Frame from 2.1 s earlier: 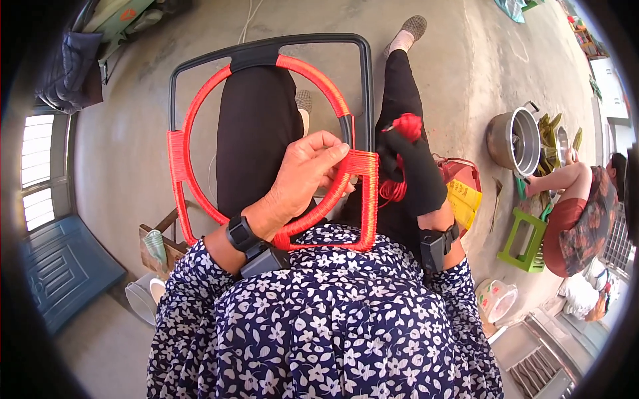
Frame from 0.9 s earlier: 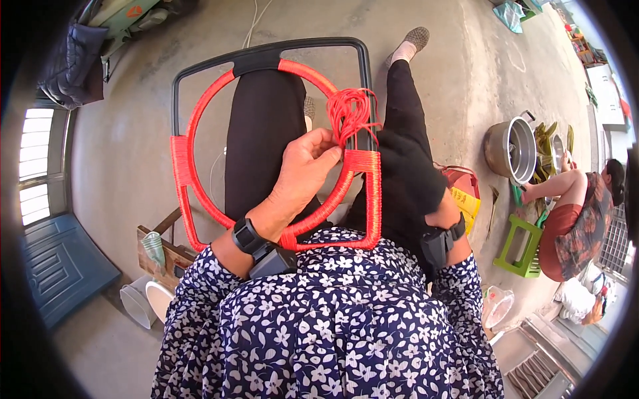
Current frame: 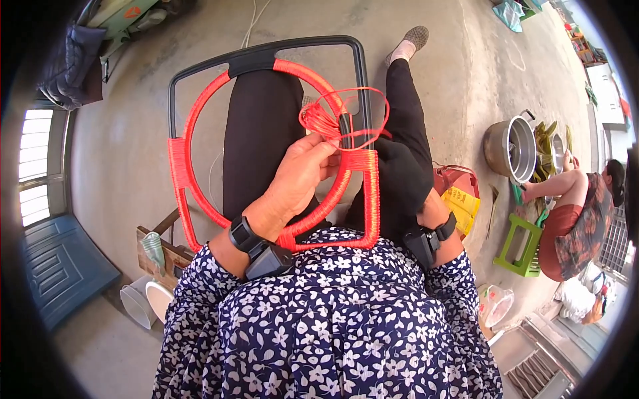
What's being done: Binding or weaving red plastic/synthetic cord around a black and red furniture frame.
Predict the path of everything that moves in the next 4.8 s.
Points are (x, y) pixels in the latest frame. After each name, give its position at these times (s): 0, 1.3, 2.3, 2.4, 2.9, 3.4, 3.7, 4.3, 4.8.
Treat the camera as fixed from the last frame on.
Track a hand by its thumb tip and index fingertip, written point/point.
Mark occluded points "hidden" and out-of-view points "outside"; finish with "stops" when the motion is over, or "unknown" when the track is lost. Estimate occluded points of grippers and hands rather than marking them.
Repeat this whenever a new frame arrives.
bundle of red plastic cord: (324, 122) (460, 168) (326, 146) (337, 151) (494, 166) (387, 164) (417, 159) (430, 109) (326, 116)
left hand: (335, 138)/(346, 139) (343, 145)/(345, 154) (333, 149)/(330, 134) (334, 152)/(330, 136) (337, 145)/(340, 147) (332, 137)/(340, 136) (337, 140)/(342, 146) (330, 128)/(342, 140) (338, 147)/(341, 145)
right hand: (368, 157)/(365, 150) (469, 151)/(459, 153) (357, 143)/(353, 117) (350, 145)/(335, 125) (486, 165)/(485, 158) (403, 149)/(391, 145) (442, 128)/(435, 138) (424, 115)/(430, 105) (367, 160)/(360, 140)

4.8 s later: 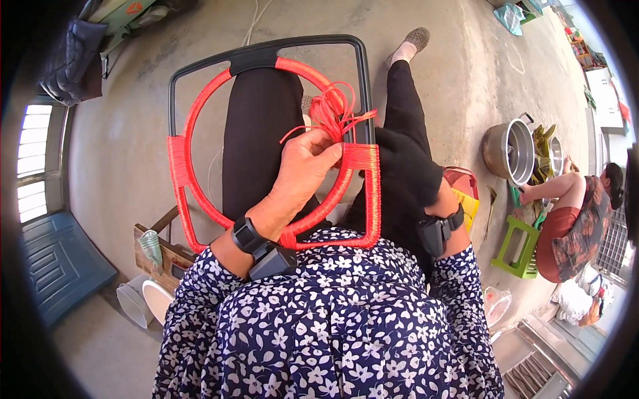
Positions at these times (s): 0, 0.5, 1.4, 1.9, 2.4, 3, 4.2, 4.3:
bundle of red plastic cord: (330, 115) (504, 163) (443, 150) (409, 147) (369, 145) (417, 153) (420, 152) (425, 154)
left hand: (342, 146)/(345, 144) (342, 137)/(346, 132) (350, 141)/(352, 147) (343, 150)/(348, 146) (335, 136)/(331, 126) (344, 136)/(346, 138) (346, 137)/(352, 146) (343, 134)/(351, 144)
right hand: (370, 159)/(363, 140) (528, 171)/(522, 153) (434, 149)/(430, 140) (371, 147)/(372, 122) (393, 152)/(389, 135) (427, 140)/(416, 129) (413, 128)/(404, 133) (419, 126)/(411, 130)

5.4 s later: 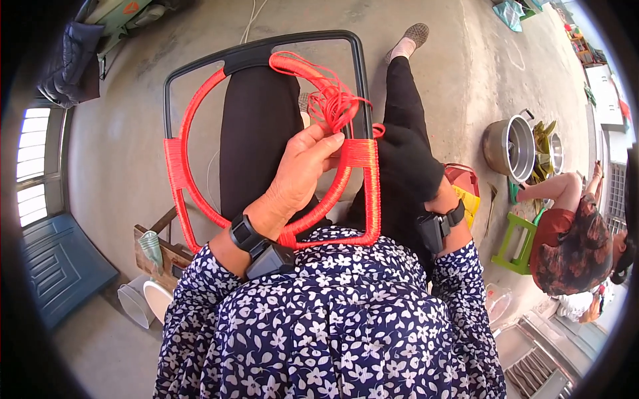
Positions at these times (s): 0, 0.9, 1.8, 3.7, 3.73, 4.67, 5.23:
bundle of red plastic cord: (332, 105) (428, 153) (501, 187) (476, 164) (459, 161) (405, 154) (395, 145)
left hand: (340, 135)/(349, 128) (346, 140)/(344, 138) (340, 133)/(345, 140) (341, 129)/(343, 134) (341, 130)/(343, 134) (340, 125)/(344, 128) (351, 137)/(352, 146)
right hand: (385, 157)/(372, 138) (433, 132)/(425, 134) (510, 173)/(505, 166) (483, 151)/(478, 151) (464, 147)/(460, 148) (399, 150)/(388, 141) (383, 135)/(378, 145)

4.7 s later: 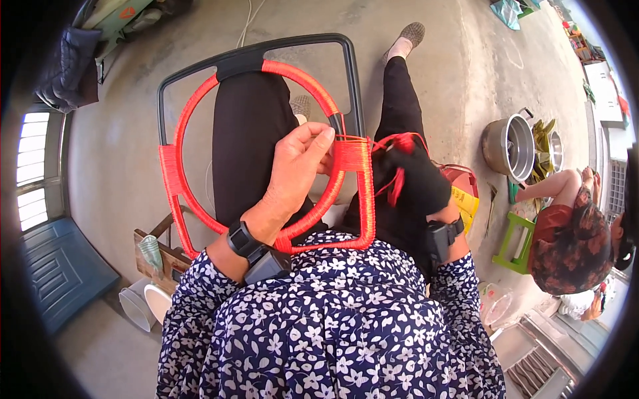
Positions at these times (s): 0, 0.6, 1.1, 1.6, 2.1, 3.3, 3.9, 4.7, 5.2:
black frame partly wrapped in red cord: (262, 149) (267, 151) (272, 144) (284, 142) (280, 146) (256, 156) stops
bundle of red plastic cord: (400, 162) (389, 153) (391, 146) (402, 152) (407, 156) (390, 166) (400, 172) (348, 118) (312, 123)
left hand: (332, 133)/(336, 136) (344, 145)/(345, 155) (322, 123)/(326, 102) (215, 242)/(204, 32) (174, 260)/(146, 102) unknown
right hand: (393, 157)/(383, 148) (377, 143)/(372, 153) (377, 138)/(371, 144) (387, 142)/(384, 147) (390, 148)/(385, 150) (371, 159)/(368, 164) (402, 148)/(389, 147) (370, 155)/(359, 118) (355, 176)/(345, 162)

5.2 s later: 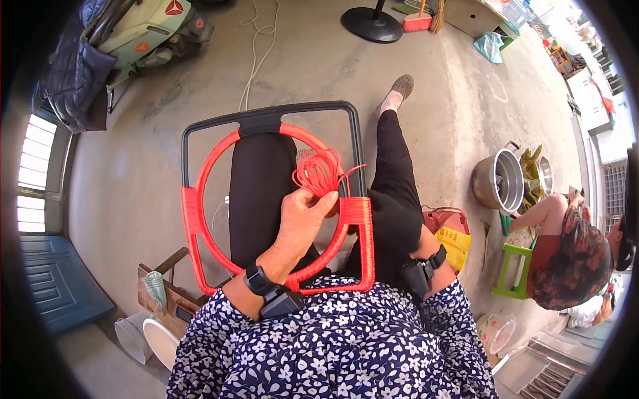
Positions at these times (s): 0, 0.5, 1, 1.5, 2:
bundle of red plastic cord: (318, 173) (494, 217) (379, 219) (402, 200) (408, 204)
right hand: (356, 218)/(347, 207) (511, 196)/(506, 193) (383, 220)/(374, 205) (398, 193)/(395, 191) (390, 218)/(387, 202)

